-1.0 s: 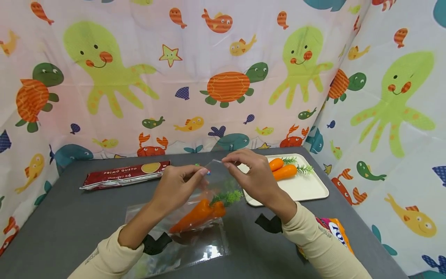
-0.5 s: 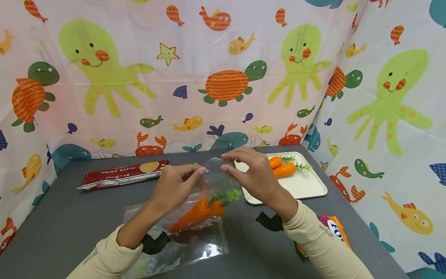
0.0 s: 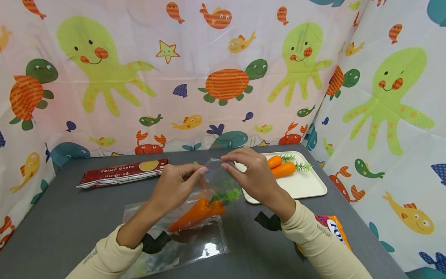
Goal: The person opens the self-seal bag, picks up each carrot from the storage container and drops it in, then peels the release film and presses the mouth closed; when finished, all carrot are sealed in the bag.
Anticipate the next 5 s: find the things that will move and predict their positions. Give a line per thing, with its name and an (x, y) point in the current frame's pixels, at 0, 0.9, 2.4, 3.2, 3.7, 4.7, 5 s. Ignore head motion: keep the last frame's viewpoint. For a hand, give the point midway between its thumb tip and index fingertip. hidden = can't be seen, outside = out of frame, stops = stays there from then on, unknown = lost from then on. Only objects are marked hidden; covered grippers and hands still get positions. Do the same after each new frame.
clear self-seal bag with two carrots: (200, 201) (202, 207) (201, 206) (199, 205) (195, 205) (191, 209) (189, 209)
thin clear release film strip: hidden hidden (223, 161) (233, 169) (229, 171) (235, 180) (238, 179)
left hand: (210, 172) (210, 177) (211, 180) (204, 183) (197, 181) (190, 179) (186, 177)
right hand: (224, 164) (227, 165) (229, 163) (237, 160) (233, 169) (241, 179) (248, 178)

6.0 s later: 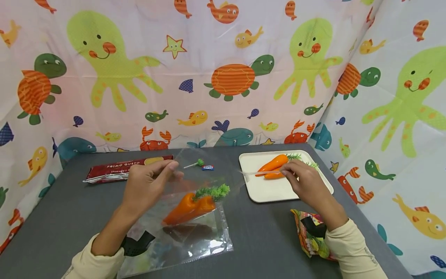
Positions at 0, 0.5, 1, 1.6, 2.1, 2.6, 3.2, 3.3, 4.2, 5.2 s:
clear self-seal bag with two carrots: (193, 198) (193, 195) (194, 195) (184, 198) (184, 200) (185, 199) (187, 200) (187, 200) (196, 193) (210, 191)
thin clear release film strip: (262, 173) (268, 174) (269, 175) (290, 185) (297, 190) (299, 190) stops
left hand: (182, 167) (180, 166) (177, 166) (175, 167) (175, 167) (177, 168) (179, 169) (179, 169) (187, 159) (181, 162)
right hand: (282, 172) (290, 174) (296, 175) (304, 181) (312, 185) (317, 177) (317, 173) (310, 172) (233, 176) (249, 157)

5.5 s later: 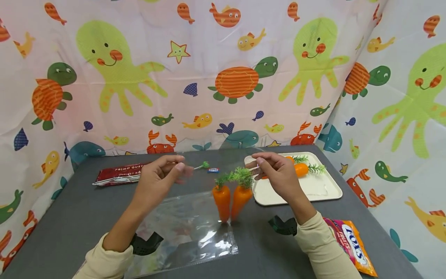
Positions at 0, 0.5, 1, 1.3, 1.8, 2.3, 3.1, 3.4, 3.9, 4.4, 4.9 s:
clear self-seal bag with two carrots: (217, 191) (219, 188) (217, 187) (217, 191) (216, 199) (217, 204) (216, 205) (218, 207) (218, 206) (217, 209) (207, 213)
left hand: (188, 164) (194, 168) (191, 165) (189, 165) (184, 171) (181, 179) (181, 182) (179, 178) (199, 178) (207, 189) (193, 185)
right hand: (256, 158) (257, 156) (257, 155) (260, 156) (261, 168) (263, 178) (260, 177) (257, 174) (245, 179) (237, 184) (228, 183)

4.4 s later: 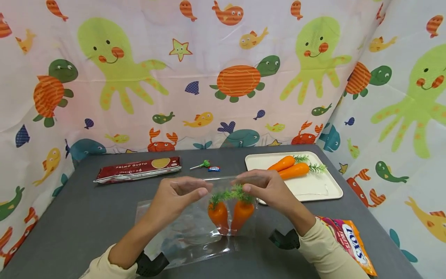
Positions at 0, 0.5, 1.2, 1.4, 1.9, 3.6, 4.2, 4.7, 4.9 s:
clear self-seal bag with two carrots: (220, 208) (209, 211) (142, 226) (123, 232) (98, 234) (92, 231) stops
left hand: (209, 187) (195, 184) (139, 183) (120, 188) (97, 188) (100, 175) (177, 190) (202, 207) (208, 208)
right hand: (239, 182) (230, 182) (173, 189) (154, 195) (131, 196) (162, 193) (190, 188) (211, 192) (222, 194)

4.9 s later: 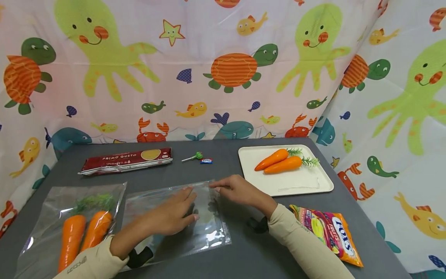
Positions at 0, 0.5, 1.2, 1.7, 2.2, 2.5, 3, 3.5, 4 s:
clear self-seal bag: (174, 222) (174, 222) (179, 220) (181, 223) (182, 224) (183, 223) (186, 223) stops
left hand: (201, 203) (214, 210) (212, 211) (208, 207) (203, 204) (201, 200) stops
right hand: (215, 188) (217, 202) (223, 209) (225, 208) (225, 206) (226, 206) (232, 195) (265, 170) (294, 163)

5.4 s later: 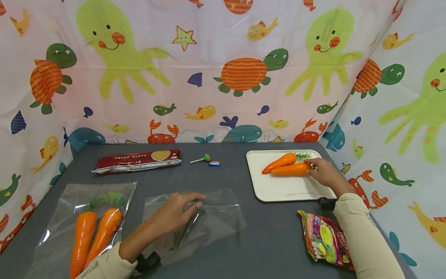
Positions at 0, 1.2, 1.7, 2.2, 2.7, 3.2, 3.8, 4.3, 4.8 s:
orange carrot with green leaves: (291, 170) (289, 173) (277, 175) (262, 183) (255, 191) (236, 206) (221, 225) (213, 234) (211, 228)
right hand: (304, 166) (301, 172) (291, 173) (276, 179) (269, 184) (249, 196) (233, 209) (226, 214) (228, 214)

